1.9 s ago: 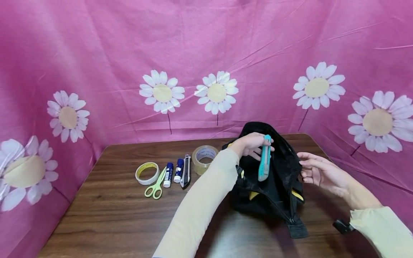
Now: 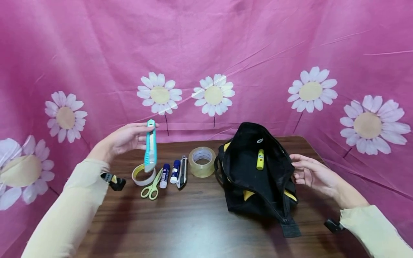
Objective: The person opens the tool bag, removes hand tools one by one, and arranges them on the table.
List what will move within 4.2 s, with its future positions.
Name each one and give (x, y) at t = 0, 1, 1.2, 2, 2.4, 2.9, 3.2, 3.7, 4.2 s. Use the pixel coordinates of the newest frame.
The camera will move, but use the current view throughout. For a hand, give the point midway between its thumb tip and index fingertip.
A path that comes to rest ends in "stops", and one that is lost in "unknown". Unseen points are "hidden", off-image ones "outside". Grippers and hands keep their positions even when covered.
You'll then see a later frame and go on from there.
teal utility knife: (150, 146) (122, 179) (123, 180) (126, 180) (125, 181) (123, 181) (126, 183) stops
left hand: (158, 127) (128, 164) (126, 168) (126, 168) (127, 168) (128, 169) (126, 171) (138, 147) (197, 130)

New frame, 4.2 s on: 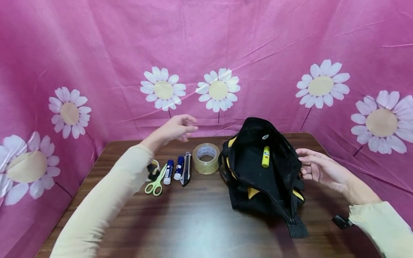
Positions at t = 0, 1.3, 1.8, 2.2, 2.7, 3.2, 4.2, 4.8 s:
left hand: (201, 127) (283, 139) (276, 150) (272, 154) (273, 157) stops
right hand: (306, 158) (312, 160) (315, 157) (316, 159) stops

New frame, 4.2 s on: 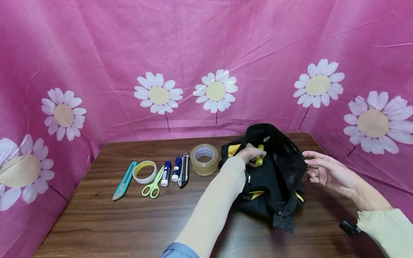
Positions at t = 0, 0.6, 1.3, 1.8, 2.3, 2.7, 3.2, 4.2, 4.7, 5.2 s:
yellow glue stick: (260, 156) (260, 156) (268, 152) (278, 142) (233, 145) (160, 155) (119, 172) (111, 179) stops
left hand: (267, 157) (268, 158) (279, 155) (291, 144) (247, 145) (171, 154) (126, 169) (115, 177) stops
right hand: (313, 160) (315, 160) (313, 160) (313, 159) (312, 160) (308, 157) stops

